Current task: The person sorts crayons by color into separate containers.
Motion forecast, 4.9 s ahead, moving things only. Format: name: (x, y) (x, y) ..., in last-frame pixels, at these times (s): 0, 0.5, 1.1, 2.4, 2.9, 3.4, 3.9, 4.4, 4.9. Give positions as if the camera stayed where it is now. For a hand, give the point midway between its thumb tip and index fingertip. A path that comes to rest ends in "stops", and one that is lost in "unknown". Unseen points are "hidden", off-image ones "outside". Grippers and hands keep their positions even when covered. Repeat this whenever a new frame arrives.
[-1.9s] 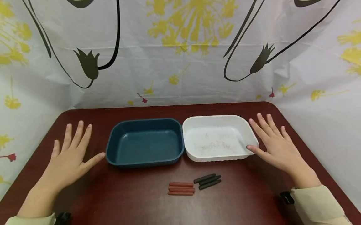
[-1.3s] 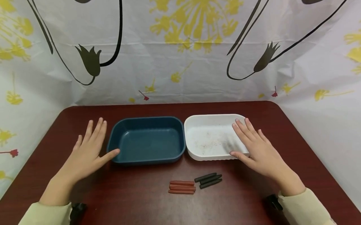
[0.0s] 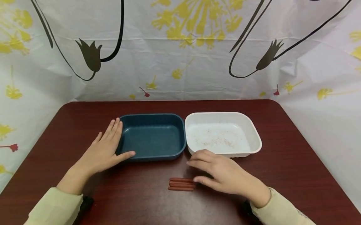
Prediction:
red crayon: (182, 183) (182, 183) (180, 183) (171, 179) (159, 162) (155, 143) (151, 141) (151, 147) (154, 151)
right hand: (193, 172) (186, 186) (189, 188) (178, 180) (168, 163) (160, 145) (156, 143) (155, 144) (161, 142)

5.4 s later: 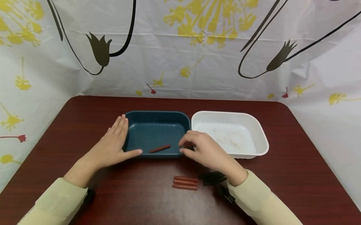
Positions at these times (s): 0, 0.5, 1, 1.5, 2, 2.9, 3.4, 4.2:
red crayon: (186, 179) (186, 179) (186, 179) (186, 178) (184, 177) (169, 172) (160, 157) (155, 144)
right hand: (182, 150) (188, 170) (187, 179) (190, 180) (188, 177) (172, 173) (164, 159) (157, 145)

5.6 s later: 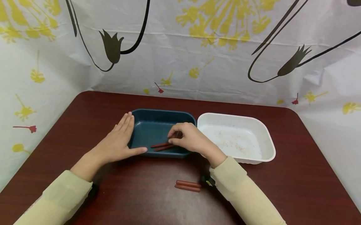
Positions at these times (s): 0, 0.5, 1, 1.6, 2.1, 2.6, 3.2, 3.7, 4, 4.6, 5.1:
red crayon: (188, 184) (188, 184) (188, 184) (188, 184) (187, 185) (187, 183) (181, 177) (177, 162) (175, 149) (167, 137) (164, 138)
right hand: (171, 140) (187, 148) (191, 171) (191, 180) (193, 186) (194, 184) (186, 177) (182, 162) (179, 150) (171, 138) (167, 137)

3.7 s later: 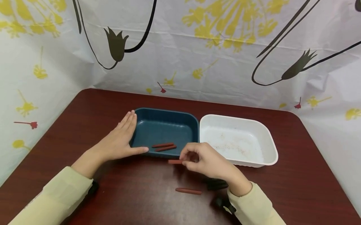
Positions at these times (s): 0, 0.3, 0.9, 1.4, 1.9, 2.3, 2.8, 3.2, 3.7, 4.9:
red crayon: (180, 162) (178, 149) (169, 137) (165, 138) (167, 141) (170, 136) stops
right hand: (185, 163) (182, 151) (174, 138) (169, 137) (171, 139) (179, 135) (191, 150) (193, 170) (189, 184) (189, 187)

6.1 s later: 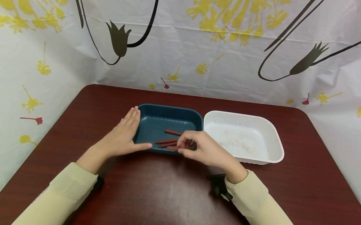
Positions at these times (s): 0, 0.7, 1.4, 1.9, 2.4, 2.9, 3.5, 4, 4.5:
red crayon: (179, 148) (171, 136) (168, 139) (171, 136) stops
right hand: (181, 151) (172, 137) (171, 138) (184, 131) (219, 126) (261, 132) (276, 139) (269, 144) (269, 144)

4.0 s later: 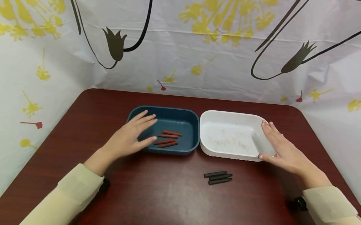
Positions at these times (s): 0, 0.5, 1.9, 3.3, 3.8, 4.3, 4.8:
black crayon: (215, 174) (215, 174) (219, 172) (231, 171) (241, 148) (233, 141) (228, 148)
left hand: (160, 130) (181, 137) (219, 176) (229, 171) (237, 149) (233, 141) (228, 145)

